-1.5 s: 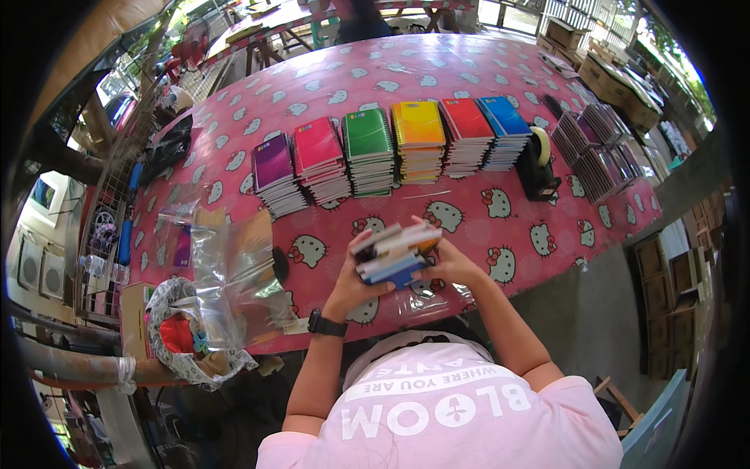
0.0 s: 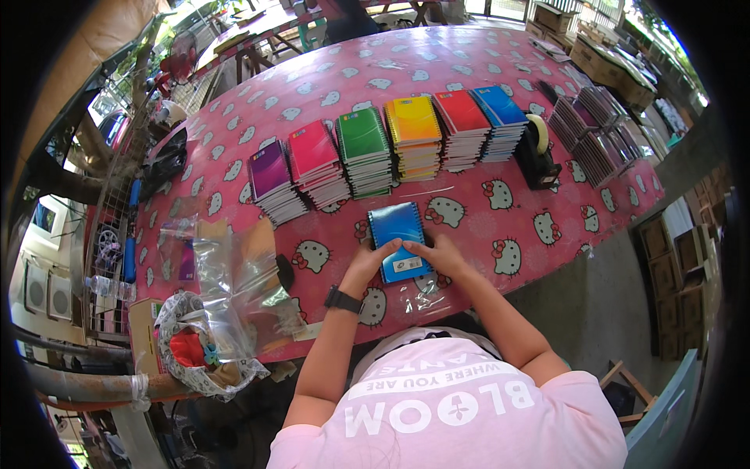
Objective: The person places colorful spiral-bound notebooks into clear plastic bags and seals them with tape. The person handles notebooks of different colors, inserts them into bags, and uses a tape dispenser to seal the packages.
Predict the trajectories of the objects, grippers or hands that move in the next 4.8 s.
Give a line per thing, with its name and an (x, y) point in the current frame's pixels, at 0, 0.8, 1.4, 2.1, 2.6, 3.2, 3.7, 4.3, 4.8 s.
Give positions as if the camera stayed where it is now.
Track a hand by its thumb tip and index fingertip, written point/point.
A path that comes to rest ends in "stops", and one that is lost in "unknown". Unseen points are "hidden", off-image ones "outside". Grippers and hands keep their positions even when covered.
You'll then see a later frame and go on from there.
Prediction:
clear plastic wrapper: (408, 260) (414, 254) (411, 253) (405, 245) (403, 254) (380, 258) (396, 254) (395, 245) (400, 252)
left hand: (399, 242)/(388, 239) (371, 237)/(376, 243) (393, 239)/(385, 232) (405, 258)/(383, 232) (392, 256)/(377, 235) (334, 269)/(324, 260) (403, 269)/(402, 254) (371, 201)/(365, 192) (387, 263)/(379, 238)
right hand: (406, 253)/(415, 240) (442, 234)/(455, 225) (423, 263)/(425, 248) (388, 177)/(386, 167) (403, 254)/(394, 231) (402, 257)/(393, 233) (379, 246)/(395, 242) (392, 237)/(398, 235) (410, 259)/(400, 245)

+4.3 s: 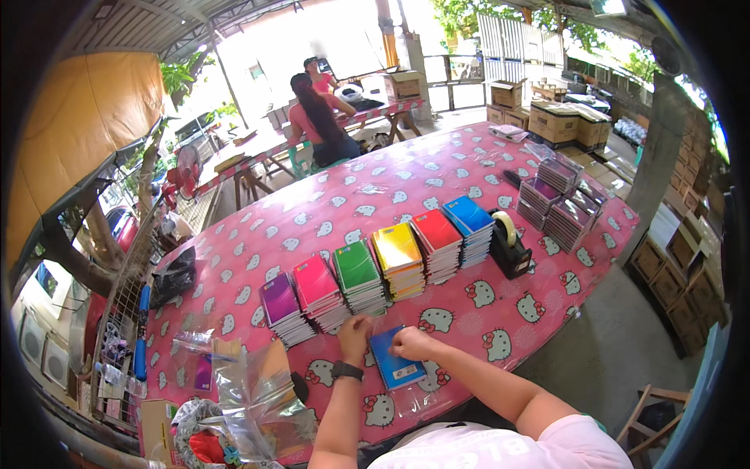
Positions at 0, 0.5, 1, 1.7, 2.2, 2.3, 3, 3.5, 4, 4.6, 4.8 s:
strip of clear tape: hidden hidden hidden hidden hidden hidden (527, 248) (529, 270) (402, 345) hidden hidden
left hand: (368, 322)/(361, 314) (389, 373)/(379, 353) (393, 374)/(379, 351) (398, 372)/(381, 349) (406, 365)/(396, 341) (407, 366)/(395, 340) (404, 367)/(393, 337) (405, 366)/(394, 336) (409, 367)/(394, 335) (384, 382)/(367, 349) (404, 377)/(375, 349)
right hand: (390, 350)/(396, 348) (409, 366)/(398, 356) (419, 381)/(397, 350) (409, 378)/(392, 339) (404, 378)/(384, 327) (401, 376)/(382, 333) (526, 244)/(532, 237) (524, 275)/(523, 270) (402, 355)/(413, 337) (428, 364)/(416, 331) (419, 378)/(400, 334)

